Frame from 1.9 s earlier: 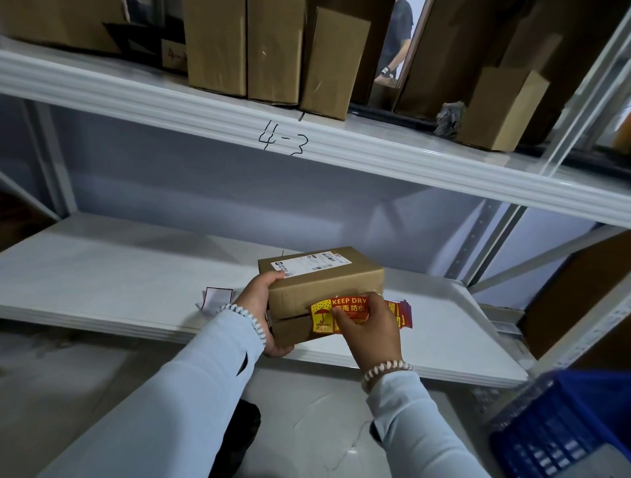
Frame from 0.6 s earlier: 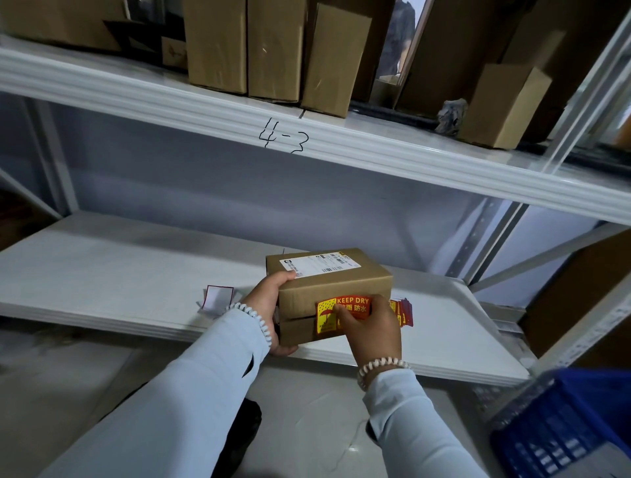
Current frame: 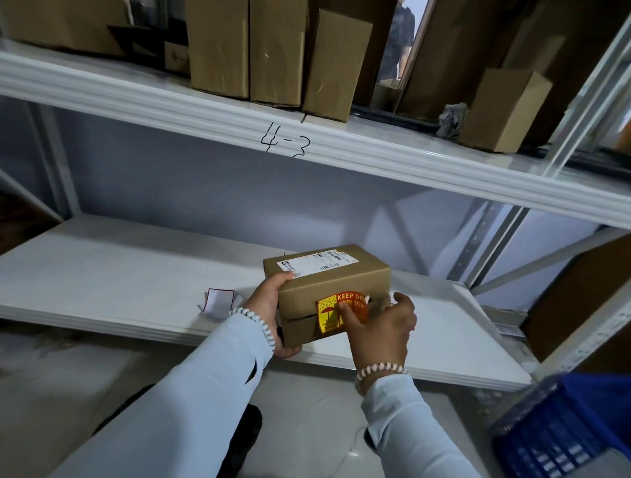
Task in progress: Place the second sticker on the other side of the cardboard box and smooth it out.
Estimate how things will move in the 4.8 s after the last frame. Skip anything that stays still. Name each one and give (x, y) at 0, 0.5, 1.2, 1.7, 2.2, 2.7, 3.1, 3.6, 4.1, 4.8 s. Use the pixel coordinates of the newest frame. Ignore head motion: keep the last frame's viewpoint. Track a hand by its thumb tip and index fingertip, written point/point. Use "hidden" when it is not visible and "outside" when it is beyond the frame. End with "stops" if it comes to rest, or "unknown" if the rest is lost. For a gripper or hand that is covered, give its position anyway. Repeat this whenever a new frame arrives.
small cardboard box with white shipping label: (325, 290) (305, 277) (332, 281) (328, 277) (314, 286) (324, 281) (320, 295) stops
red and yellow KEEP DRY sticker: (341, 310) (340, 292) (361, 297) (348, 300) (316, 306) (324, 295) (322, 302) (318, 325) stops
left hand: (300, 273)/(295, 300) (297, 271)/(309, 288) (323, 273)/(318, 294) (308, 266)/(297, 287) (290, 254)/(281, 271) (311, 271)/(288, 270) (274, 251)/(278, 282) (280, 291)/(282, 303) (284, 303)/(289, 293) (288, 291)/(288, 300)
right hand: (339, 304)/(391, 296) (299, 314)/(324, 293) (344, 296)/(375, 286) (371, 279)/(384, 280) (338, 306)/(354, 296) (351, 284)/(365, 290) (376, 289)/(367, 299) (361, 308)/(356, 313) (355, 318)/(350, 322) (357, 308)/(366, 315)

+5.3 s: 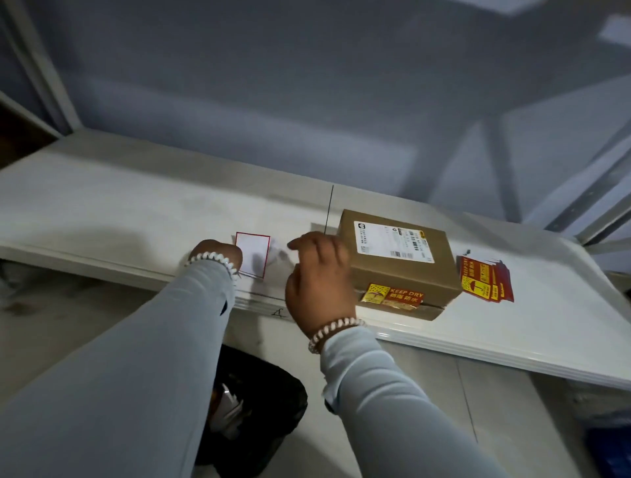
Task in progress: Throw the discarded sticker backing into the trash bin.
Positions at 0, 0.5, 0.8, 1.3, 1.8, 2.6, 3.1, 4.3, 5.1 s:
small cardboard box with white shipping label: (396, 264) (396, 264) (396, 264) (396, 264) (379, 262) (367, 221) (389, 239) (383, 249) (379, 256)
red and yellow KEEP DRY sticker: (392, 297) (392, 297) (392, 297) (392, 297) (368, 289) (324, 212) hidden hidden hidden
left hand: (232, 250)/(233, 247) (231, 253)/(223, 257) (242, 237)/(234, 260) (258, 234)/(255, 245) (332, 224)/(327, 245) (380, 206)/(336, 216) (362, 212)/(338, 235) (343, 237)/(327, 235) (232, 257)/(218, 261)
right hand: (302, 273)/(293, 250) (250, 309)/(250, 283) (265, 292)/(260, 271) (441, 250)/(476, 249) (465, 249)/(453, 269) (414, 238)/(403, 238) (412, 228)/(403, 243) (433, 263)/(428, 278) (272, 295)/(257, 279)

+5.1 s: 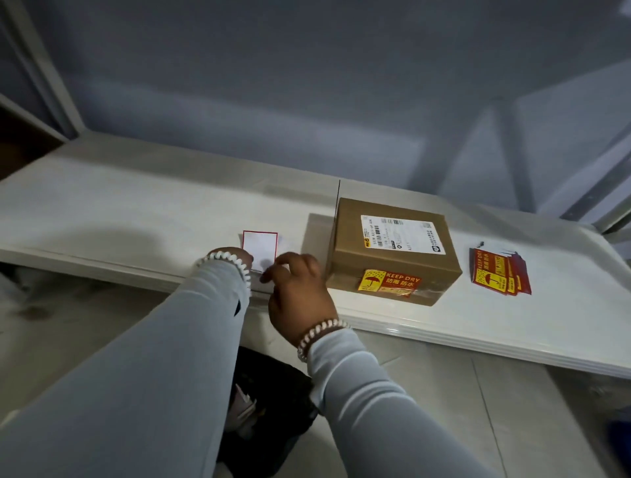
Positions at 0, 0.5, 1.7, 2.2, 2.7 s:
red-edged white sticker backing: (260, 248) (256, 244) (214, 391) stops
plain white sticker backing: hidden (261, 254) (261, 254) (257, 254) (248, 349)
left hand: (241, 256)/(227, 261) (245, 244)/(237, 254) (226, 274)/(233, 283) (252, 275)/(260, 268) (238, 298)/(230, 327)
right hand: (283, 294)/(267, 278) (281, 304)/(268, 294) (285, 307)/(273, 295) (285, 313)/(275, 294) (299, 309)/(283, 293)

